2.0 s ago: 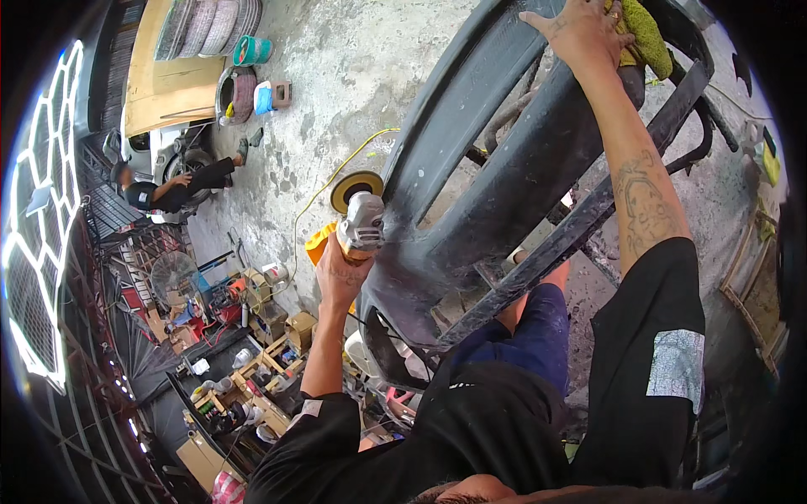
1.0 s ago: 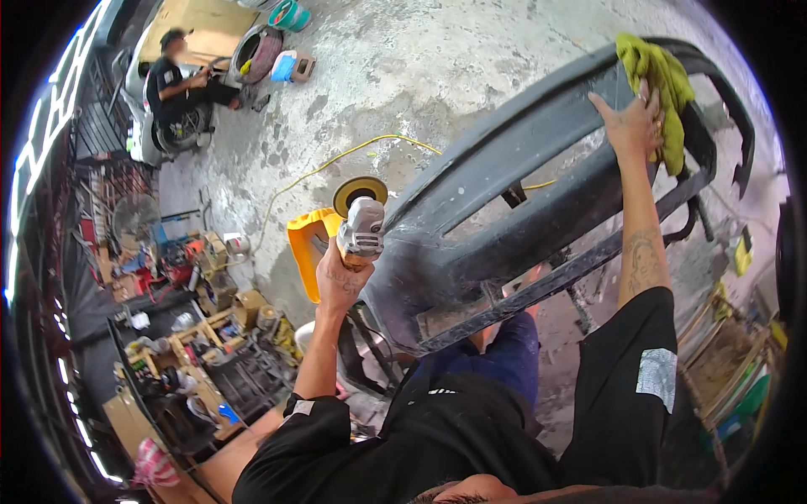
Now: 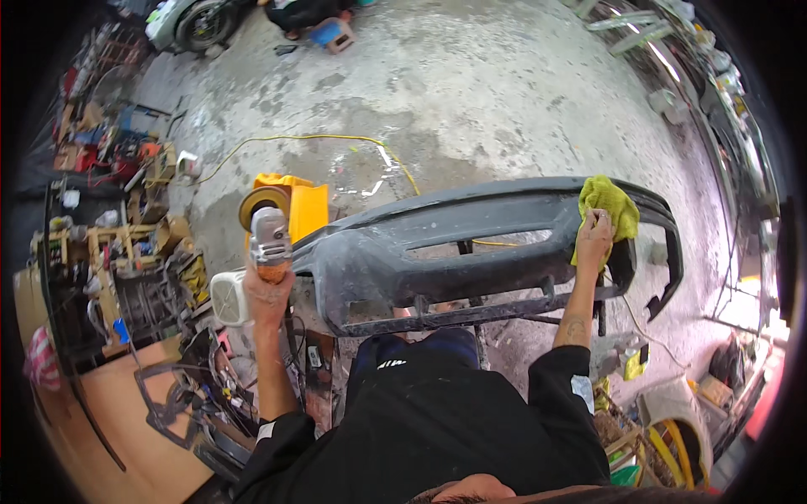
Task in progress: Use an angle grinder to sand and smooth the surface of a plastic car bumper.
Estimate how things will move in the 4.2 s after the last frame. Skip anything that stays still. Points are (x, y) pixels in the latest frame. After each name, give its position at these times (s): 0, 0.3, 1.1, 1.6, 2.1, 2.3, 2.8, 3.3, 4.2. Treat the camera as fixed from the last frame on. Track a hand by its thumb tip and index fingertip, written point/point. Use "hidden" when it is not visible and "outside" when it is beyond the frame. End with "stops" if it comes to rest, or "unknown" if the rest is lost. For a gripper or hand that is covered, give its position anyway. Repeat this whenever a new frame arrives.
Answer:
orange and silver angle grinder: (269, 238) (270, 261) (262, 268) (277, 257) (271, 264) (276, 265) (297, 270) (354, 246) (370, 237)
yellow-green cloth: (608, 212) (579, 206) (409, 221) (572, 286) (601, 269) stops
left hand: (286, 268)/(268, 258) (295, 285)/(273, 276) (281, 291)/(267, 282) (289, 286)/(280, 275) (291, 289)/(279, 291) (298, 292)/(285, 293) (322, 304)/(304, 292) (379, 289)/(356, 267) (388, 285)/(372, 261)
right hand: (590, 212)/(592, 214) (541, 213)/(545, 213) (379, 221)/(385, 222) (630, 301)/(624, 294) (646, 260)/(648, 260) (621, 251)/(636, 254) (500, 267)/(504, 259) (348, 346)/(335, 312) (353, 315)/(353, 271)

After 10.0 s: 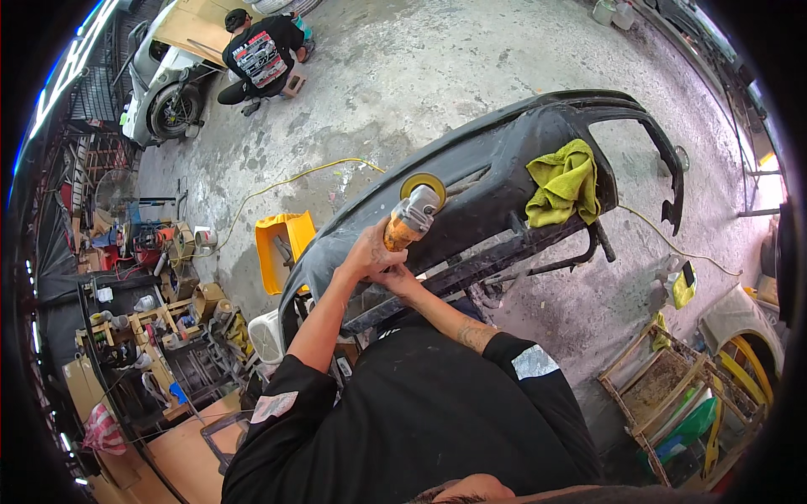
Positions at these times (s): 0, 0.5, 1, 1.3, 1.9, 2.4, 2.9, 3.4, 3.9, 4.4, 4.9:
orange and silver angle grinder: (411, 218) (417, 210) (418, 211) (417, 209) (418, 210) (422, 207) (426, 206) stops
left hand: (405, 253)/(400, 223) (411, 247)/(402, 222) (413, 248)/(406, 219) (413, 247)/(405, 220) (414, 247)/(408, 219) (418, 243)/(409, 218) stops
right hand: (366, 278)/(368, 255) (370, 272)/(373, 249) (371, 274)/(372, 250) (371, 272)/(374, 249) (372, 273)/(374, 251) (376, 269)/(379, 244) (377, 269)/(381, 243) stops

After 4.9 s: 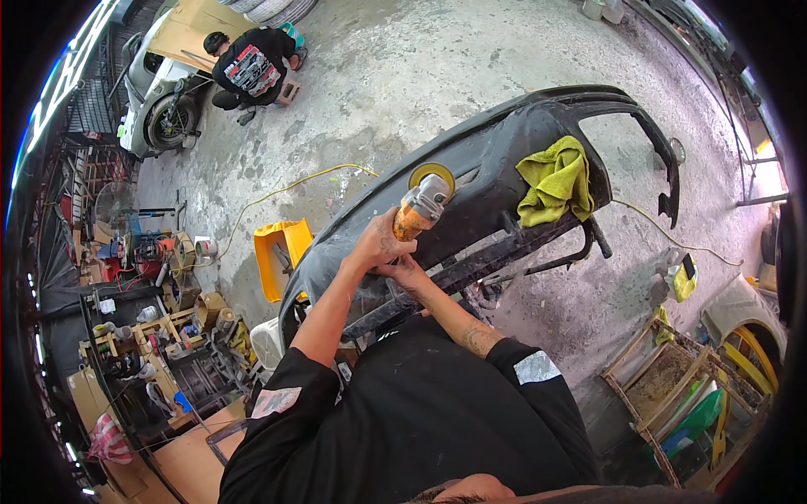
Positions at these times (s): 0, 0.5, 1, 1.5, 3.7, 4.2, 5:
orange and silver angle grinder: (420, 208) (420, 209) (350, 227) (330, 218) (354, 203) stops
left hand: (413, 243)/(404, 220) (412, 245)/(405, 220) (362, 263)/(348, 240) (341, 239)/(325, 225) (360, 225)/(347, 201) stops
right hand: (373, 270)/(378, 242) (371, 272)/(377, 244) (340, 295)/(337, 262) (318, 289)/(312, 266) (317, 251)/(321, 230) (317, 247)/(318, 229) (314, 247)/(318, 224)

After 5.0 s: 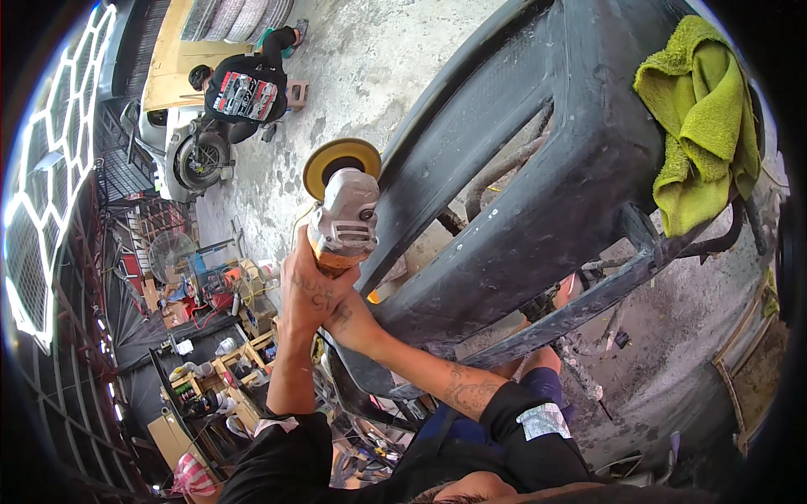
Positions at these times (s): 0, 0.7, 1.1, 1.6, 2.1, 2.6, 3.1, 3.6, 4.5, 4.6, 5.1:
orange and silver angle grinder: (343, 231) (335, 230) (340, 229) (339, 229) (339, 228) (338, 229) (332, 225) (344, 211) (346, 211) (346, 211) (349, 201)
left hand: (356, 265)/(324, 229) (352, 264)/(322, 230) (353, 265)/(323, 229) (354, 265)/(323, 232) (354, 264)/(324, 229) (351, 263)/(326, 227) (348, 260)/(319, 225) (357, 252)/(327, 219) (360, 251)/(330, 221) (359, 251)/(329, 221) (360, 245)/(327, 213)
right hand: (306, 309)/(305, 272) (306, 309)/(304, 273) (307, 311)/(306, 274) (306, 312)/(305, 276) (307, 312)/(306, 277) (304, 310)/(305, 278) (305, 305)/(302, 276) (309, 295)/(306, 271) stops

